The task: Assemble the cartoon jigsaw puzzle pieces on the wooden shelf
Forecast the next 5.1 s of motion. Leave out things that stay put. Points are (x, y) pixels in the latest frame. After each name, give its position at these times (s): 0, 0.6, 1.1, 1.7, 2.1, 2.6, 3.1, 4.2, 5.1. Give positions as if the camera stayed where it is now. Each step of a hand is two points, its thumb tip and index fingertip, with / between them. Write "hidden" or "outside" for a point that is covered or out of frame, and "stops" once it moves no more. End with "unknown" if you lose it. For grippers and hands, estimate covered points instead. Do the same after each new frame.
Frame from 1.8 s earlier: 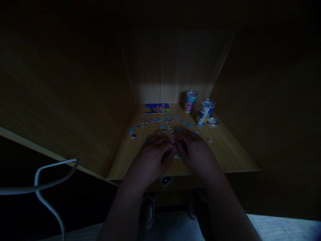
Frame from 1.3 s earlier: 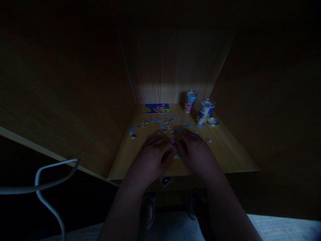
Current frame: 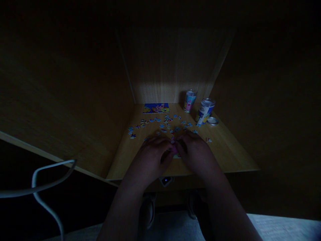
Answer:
left hand: (173, 153)/(176, 152) (173, 153)/(176, 152) (173, 153)/(175, 151) (173, 153)/(176, 152) (172, 153)/(176, 152) (175, 152)/(176, 151) (156, 149)/(168, 143) (156, 146)/(165, 146) (160, 146)/(163, 145)
right hand: (179, 143)/(176, 144) (178, 142)/(176, 144) (179, 142)/(176, 144) (178, 142)/(176, 144) (179, 143)/(176, 144) (196, 139)/(190, 138) (192, 141)/(189, 138) (191, 148)/(177, 149) (190, 150)/(174, 149)

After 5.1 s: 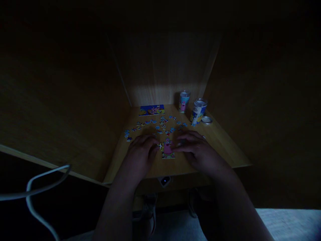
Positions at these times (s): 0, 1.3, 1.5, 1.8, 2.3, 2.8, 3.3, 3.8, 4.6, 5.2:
small yellow patterned puzzle piece: (160, 146) (161, 147) (161, 147) (161, 146) hidden hidden hidden (166, 143) stops
left hand: (156, 147)/(159, 146) (157, 149)/(162, 149) (158, 150)/(164, 148) (158, 149)/(164, 147) (159, 150)/(163, 149) (157, 148)/(160, 146) (156, 146)/(158, 145) (131, 147)/(137, 136) (161, 144)/(164, 137) (169, 146)/(169, 133)
right hand: (185, 150)/(170, 150) (181, 149)/(170, 150) (182, 150)/(169, 150) (181, 150)/(169, 150) (181, 147)/(174, 143) (182, 144)/(179, 141) (182, 144)/(181, 143) (181, 143)/(181, 141) (180, 149)/(168, 149) (179, 147)/(175, 150)

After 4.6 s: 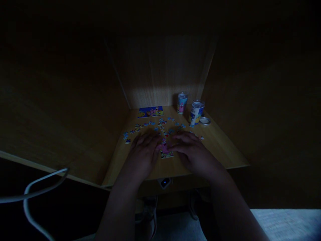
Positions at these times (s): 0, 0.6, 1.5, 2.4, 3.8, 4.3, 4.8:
left hand: (160, 146)/(163, 138) (167, 147)/(168, 134) (153, 145)/(158, 139) (155, 147)/(156, 147) (158, 147)/(158, 148) stops
right hand: (179, 150)/(167, 150) (178, 148)/(173, 151) stops

